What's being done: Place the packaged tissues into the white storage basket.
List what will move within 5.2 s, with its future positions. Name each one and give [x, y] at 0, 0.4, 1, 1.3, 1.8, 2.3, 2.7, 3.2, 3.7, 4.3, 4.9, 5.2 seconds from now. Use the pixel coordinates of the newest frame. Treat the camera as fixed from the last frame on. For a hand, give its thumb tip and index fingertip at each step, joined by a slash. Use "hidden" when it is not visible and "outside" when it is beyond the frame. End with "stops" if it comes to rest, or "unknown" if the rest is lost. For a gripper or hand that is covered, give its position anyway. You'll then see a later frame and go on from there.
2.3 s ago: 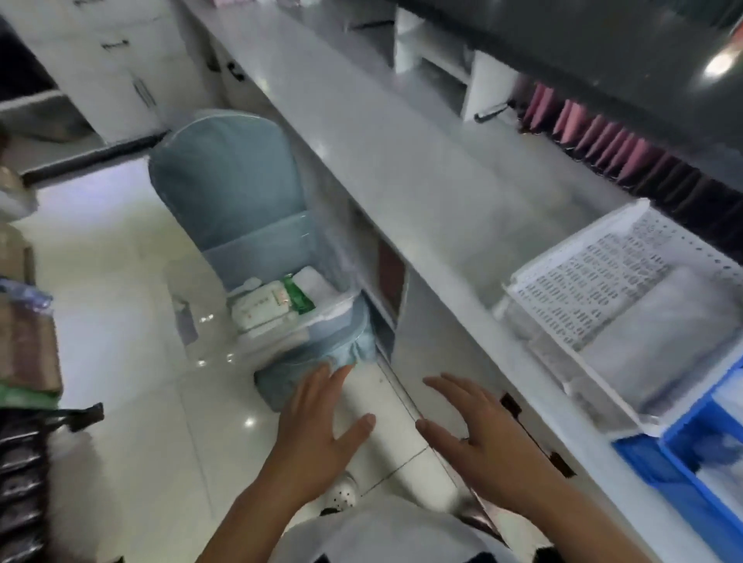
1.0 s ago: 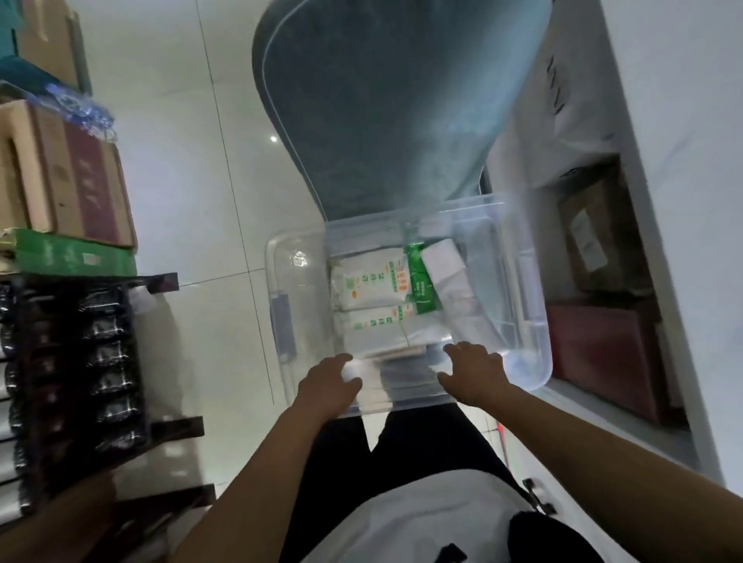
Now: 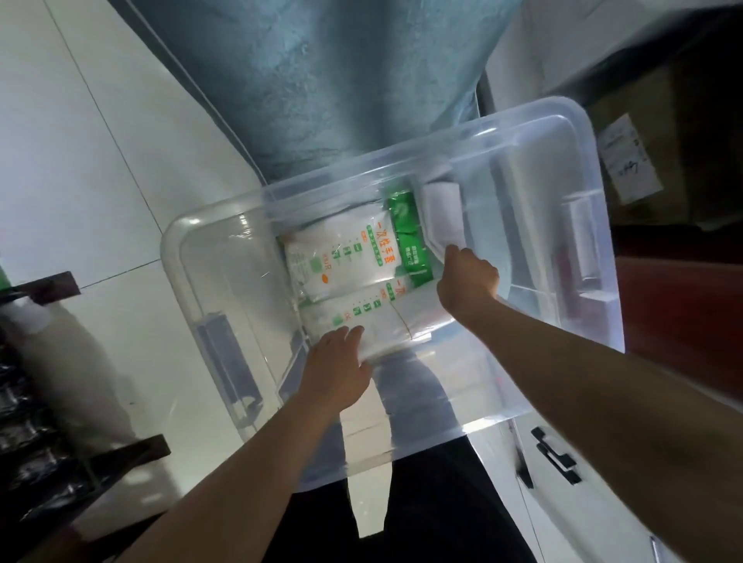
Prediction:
large white banded bundle of plastic bags: [447, 234] [440, 341] [221, 379] [232, 362] [192, 380] [189, 356] hidden outside outside outside outside outside
small white banded bundle of plastic bags: [401, 322] [401, 322] [401, 322] [401, 317] [370, 289] outside outside outside outside outside outside outside
left hand: [368, 357]/[359, 327] [393, 342]/[381, 310] [213, 404]/[191, 343] [227, 386]/[202, 329] [190, 405]/[157, 337] unknown
right hand: [452, 275]/[451, 260] [457, 338]/[434, 302] [400, 337]/[404, 308] [399, 341]/[390, 319] [411, 300]/[403, 303] outside outside outside outside outside outside outside

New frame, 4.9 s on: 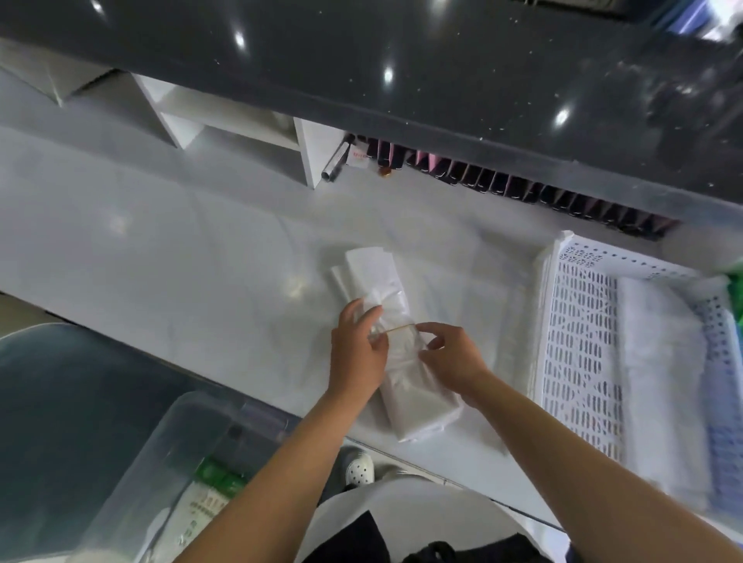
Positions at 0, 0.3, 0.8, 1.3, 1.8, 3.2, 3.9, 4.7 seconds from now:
large white banded bundle of plastic bags: [397, 339] [400, 341] [394, 348] [442, 350] [593, 380] [576, 354] [561, 353] [567, 335]
left hand: [380, 335]/[380, 308] [379, 341]/[370, 309] [380, 339]/[369, 333] [426, 336]/[428, 301] [604, 356]/[606, 316] [532, 409]/[542, 363] [525, 409]/[550, 371] outside
right hand: [426, 352]/[410, 328] [437, 348]/[414, 324] [397, 325]/[399, 322] [452, 335]/[438, 320] [619, 375]/[593, 340] [585, 354]/[615, 308] [560, 318]/[577, 285] outside

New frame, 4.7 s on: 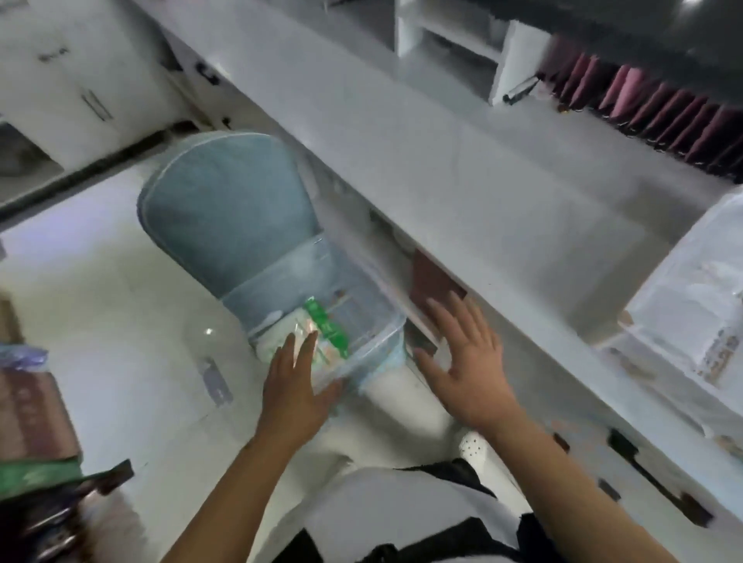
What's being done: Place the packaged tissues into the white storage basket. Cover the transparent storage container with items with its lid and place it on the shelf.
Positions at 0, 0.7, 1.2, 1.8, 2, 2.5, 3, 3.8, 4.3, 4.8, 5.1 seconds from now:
transparent storage container: [296, 331] [296, 331] [310, 339] [300, 366] [290, 401] [351, 501] outside outside outside outside outside
left hand: [337, 384]/[307, 337] [226, 430]/[206, 421] [229, 373]/[224, 378] [194, 405]/[196, 406] [180, 429]/[185, 432] [278, 403]/[280, 410] outside unknown
right hand: [412, 349]/[430, 303] [357, 361]/[369, 334] [354, 267]/[367, 259] [371, 288]/[368, 306] [379, 346]/[365, 369] outside outside unknown

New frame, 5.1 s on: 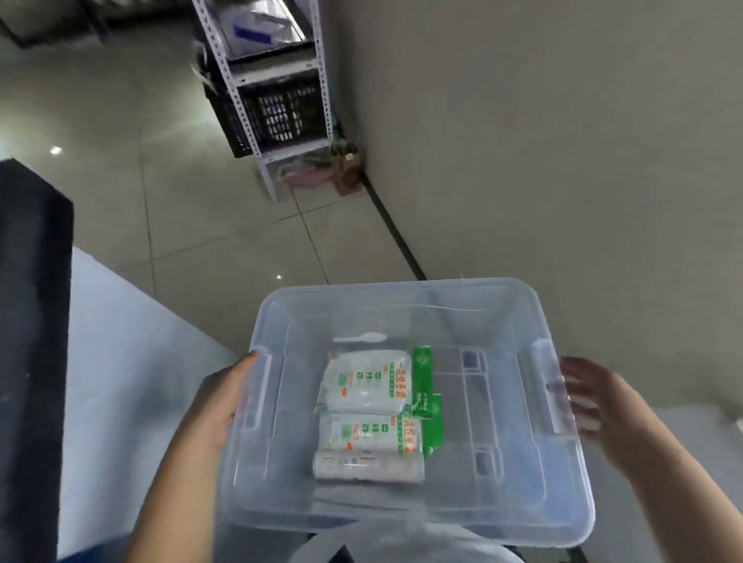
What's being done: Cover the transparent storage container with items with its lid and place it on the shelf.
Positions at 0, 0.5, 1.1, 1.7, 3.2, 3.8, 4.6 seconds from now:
transparent storage container: [406, 412] [338, 209] [180, 112] [91, 35] outside [137, 23] [186, 90]
left hand: [260, 353]/[254, 369] [224, 209]/[223, 227] [69, 138]/[76, 152] outside outside [152, 24]/[151, 25] [200, 75]/[200, 81]
right hand: [561, 370]/[548, 377] [434, 162]/[426, 166] [209, 28]/[215, 43] outside outside [142, 42]/[139, 44] [201, 115]/[206, 120]

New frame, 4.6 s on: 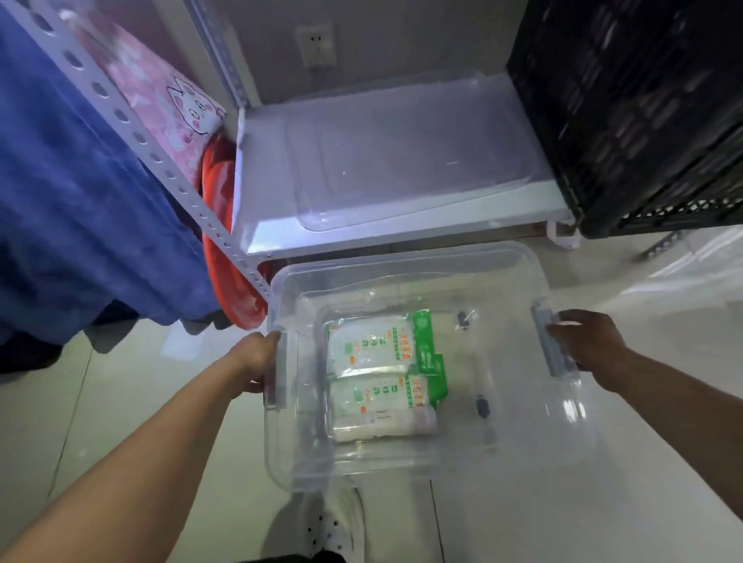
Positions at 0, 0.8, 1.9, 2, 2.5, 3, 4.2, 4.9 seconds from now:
transparent storage container: [418, 366] [424, 368] [415, 410] stops
transparent container lid: [406, 151] [385, 176] [394, 326] [400, 342] [416, 373] [412, 367] [406, 368] [383, 366]
left hand: [277, 329]/[276, 349] [309, 262]/[320, 240] [236, 189]/[213, 162] [256, 232]/[238, 213] [321, 317]/[308, 285] [280, 311]/[254, 287] [434, 351]/[428, 313] [438, 358]/[429, 315]
right hand: [543, 328]/[550, 319] [538, 325]/[539, 341] [577, 262]/[574, 256] [563, 280]/[563, 279] [459, 365]/[464, 320] [436, 366]/[441, 323] [438, 366]/[444, 329] [524, 345]/[539, 337]

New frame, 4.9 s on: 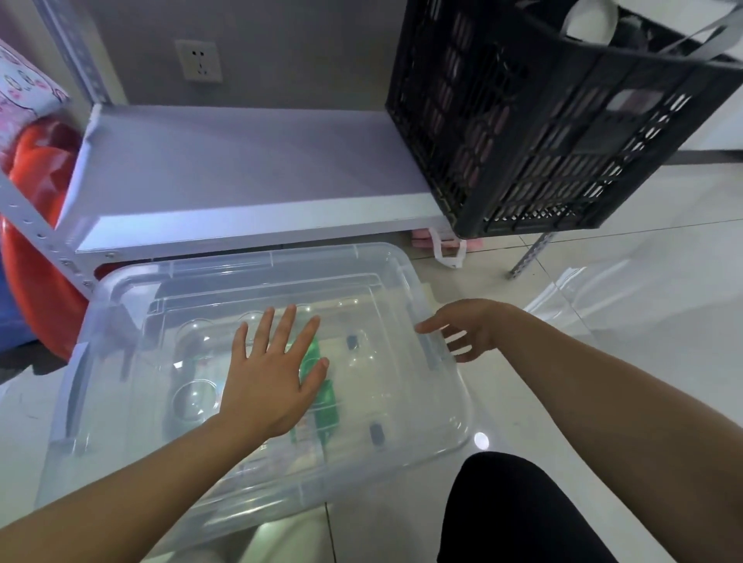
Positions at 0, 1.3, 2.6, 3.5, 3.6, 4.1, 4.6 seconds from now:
transparent storage container: [265, 400] [265, 400] [322, 180] [305, 118] [290, 116] [290, 116] [286, 103]
transparent container lid: [261, 381] [282, 367] [310, 95] [289, 6] [282, 30] [279, 6] [278, 2]
left hand: [323, 356]/[314, 314] [43, 484]/outside outside [123, 32]/[118, 21] [212, 163]/[154, 33] [189, 123]/outside [206, 119]/outside
right hand: [414, 338]/[429, 333] [433, 409]/[470, 375] [515, 257]/[547, 179] [431, 96]/[420, 38] [384, 136]/[406, 58] [368, 123]/[397, 19] [357, 124]/[388, 14]

